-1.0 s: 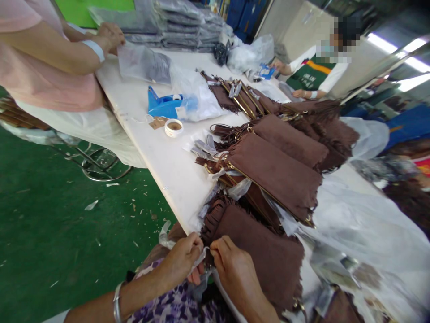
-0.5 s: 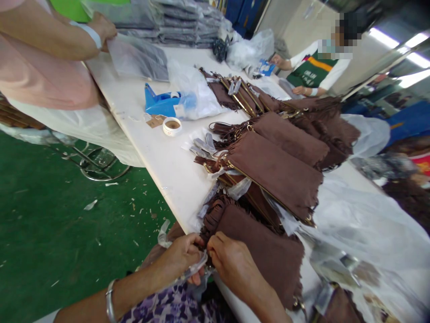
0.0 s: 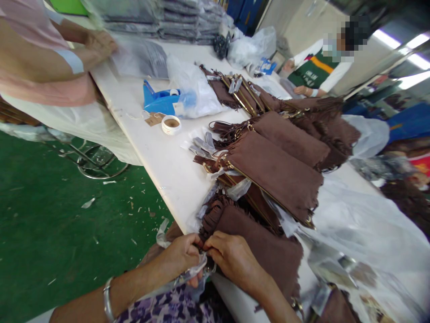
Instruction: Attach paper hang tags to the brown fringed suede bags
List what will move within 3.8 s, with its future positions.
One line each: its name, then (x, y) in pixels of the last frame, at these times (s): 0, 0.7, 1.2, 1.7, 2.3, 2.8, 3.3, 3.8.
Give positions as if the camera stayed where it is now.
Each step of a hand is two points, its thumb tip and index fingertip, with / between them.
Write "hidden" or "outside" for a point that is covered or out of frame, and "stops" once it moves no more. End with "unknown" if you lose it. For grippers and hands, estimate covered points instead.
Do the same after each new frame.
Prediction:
left hand: (208, 259)/(205, 253) (204, 249)/(203, 251) (204, 248)/(203, 255) (202, 243)/(200, 252) (203, 240)/(205, 242) (210, 243)/(209, 246) (205, 241)/(204, 245) (202, 243)/(200, 245)
right hand: (212, 250)/(205, 253) (213, 251)/(208, 256) (213, 252)/(208, 256) (216, 257)/(210, 253) (211, 237)/(211, 243) (221, 249)/(217, 250) (217, 289)/(213, 279) (214, 250)/(211, 256)

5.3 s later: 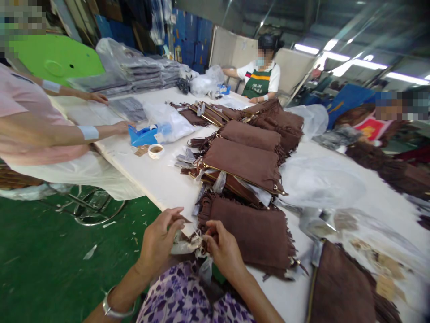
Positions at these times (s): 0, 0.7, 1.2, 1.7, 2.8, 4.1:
brown fringed suede bag: (247, 233) (242, 231) (254, 226) (365, 269) (367, 312) hidden
brown fringed suede bag: (344, 289) (344, 289) (344, 289) (344, 289) hidden outside
left hand: (182, 220)/(184, 211) (203, 243)/(206, 238) unknown
right hand: (209, 239)/(207, 229) (253, 260)/(253, 234) (275, 256)/(278, 233) outside outside/(390, 313) (390, 306)/(378, 298)

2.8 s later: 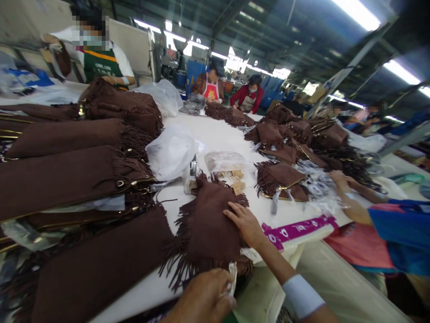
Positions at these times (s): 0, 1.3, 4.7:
right hand: (237, 218)/(227, 210) (223, 207)/(223, 205) (210, 244)/(213, 226)

